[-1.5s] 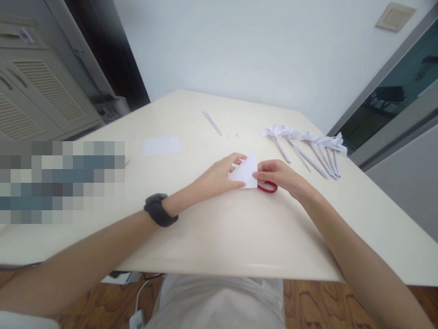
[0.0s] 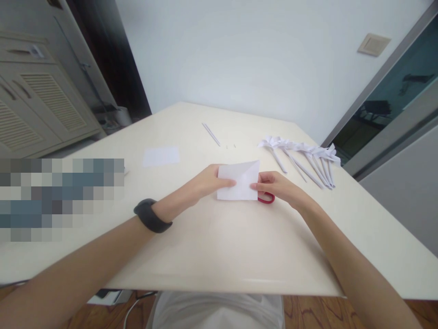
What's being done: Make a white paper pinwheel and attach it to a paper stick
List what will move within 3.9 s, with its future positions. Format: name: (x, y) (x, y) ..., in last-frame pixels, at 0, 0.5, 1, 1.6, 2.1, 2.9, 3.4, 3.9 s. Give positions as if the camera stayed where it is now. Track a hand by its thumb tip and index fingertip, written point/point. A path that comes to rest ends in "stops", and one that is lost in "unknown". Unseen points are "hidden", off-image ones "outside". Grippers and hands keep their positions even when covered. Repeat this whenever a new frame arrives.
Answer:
left hand: (237, 182)/(242, 175) (243, 188)/(246, 173) (243, 187)/(244, 179) (242, 182)/(247, 176) (244, 177)/(252, 170) (248, 178)/(255, 167) (240, 183)/(245, 169) (242, 185)/(244, 171)
right hand: (253, 187)/(263, 191) (246, 182)/(242, 178) (249, 178)/(249, 177) (254, 179)/(241, 171) (260, 180)/(238, 161) (261, 180)/(238, 163) (255, 195)/(240, 162) (247, 182)/(250, 188)

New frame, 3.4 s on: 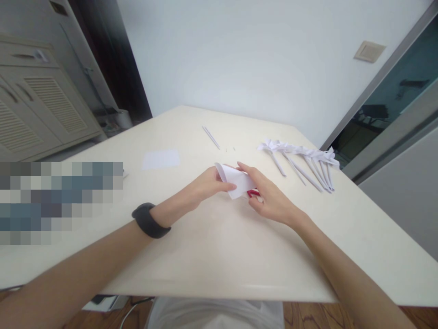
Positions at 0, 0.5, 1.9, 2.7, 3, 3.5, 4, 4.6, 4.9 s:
white square sheet of paper: (236, 180) (239, 181) (247, 175) (249, 175) (254, 185) (253, 182) (248, 182) stops
left hand: (239, 186)/(244, 173) (241, 188)/(243, 175) (235, 182)/(235, 181) (237, 184)/(237, 183) (237, 185)/(239, 186) (235, 182)/(236, 184) (235, 182)/(237, 183) stops
right hand: (254, 198)/(239, 166) (246, 185)/(249, 191) (259, 176)/(257, 182) (260, 175)/(256, 179) (256, 186)/(247, 187) (261, 183)/(245, 174) (255, 189)/(242, 166) (251, 187)/(240, 169) (253, 179)/(242, 169)

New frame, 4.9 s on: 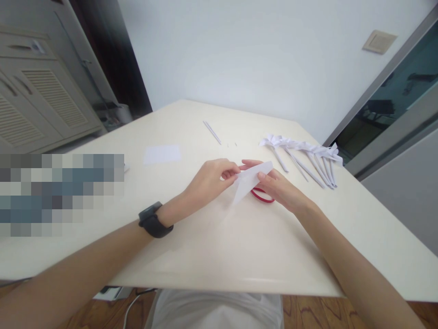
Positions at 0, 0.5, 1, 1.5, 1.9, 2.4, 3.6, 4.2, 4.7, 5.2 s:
white square sheet of paper: (249, 179) (251, 182) (252, 182) (259, 175) (259, 176) (261, 176) (260, 178) (256, 177) (250, 170) (250, 169)
left hand: (238, 177)/(242, 179) (240, 178)/(246, 178) (242, 180)/(246, 176) (243, 176)/(245, 173) (242, 177)/(243, 175) (245, 175)/(244, 173) (247, 182)/(246, 178) (241, 178)/(240, 174) (236, 173)/(238, 166) (235, 172)/(237, 166)
right hand: (256, 174)/(245, 163) (255, 174)/(246, 170) (252, 175)/(248, 173) (256, 173)/(252, 171) (254, 180)/(251, 177) (252, 180)/(251, 174) (250, 180)/(250, 177) (251, 179)/(249, 175) (258, 173)/(260, 179) (259, 172)/(264, 179)

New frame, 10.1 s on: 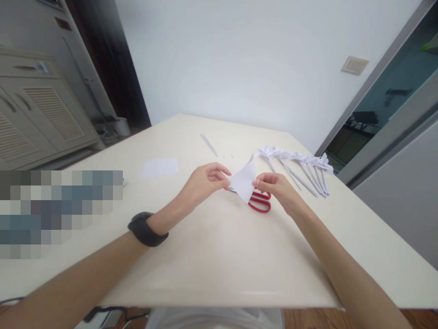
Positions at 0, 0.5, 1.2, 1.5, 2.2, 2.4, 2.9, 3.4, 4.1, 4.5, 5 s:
right hand: (254, 183)/(259, 188) (255, 183)/(258, 188) (255, 182)/(256, 188) (254, 183)/(257, 188) (253, 183)/(260, 190) (253, 183)/(260, 188) (254, 180)/(256, 184) (257, 177)/(254, 182) (256, 183)/(258, 177) stops

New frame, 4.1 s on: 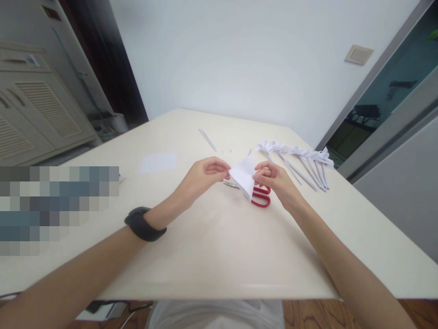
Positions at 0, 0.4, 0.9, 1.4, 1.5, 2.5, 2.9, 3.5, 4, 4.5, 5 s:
right hand: (256, 178)/(257, 171) (256, 178)/(257, 170) (257, 177)/(258, 169) (257, 176)/(259, 168) (257, 176)/(259, 167) (250, 179)/(252, 179) (250, 179)/(249, 181) (252, 178)/(257, 184) (251, 178)/(258, 184) (252, 176)/(255, 182) (250, 179)/(258, 185)

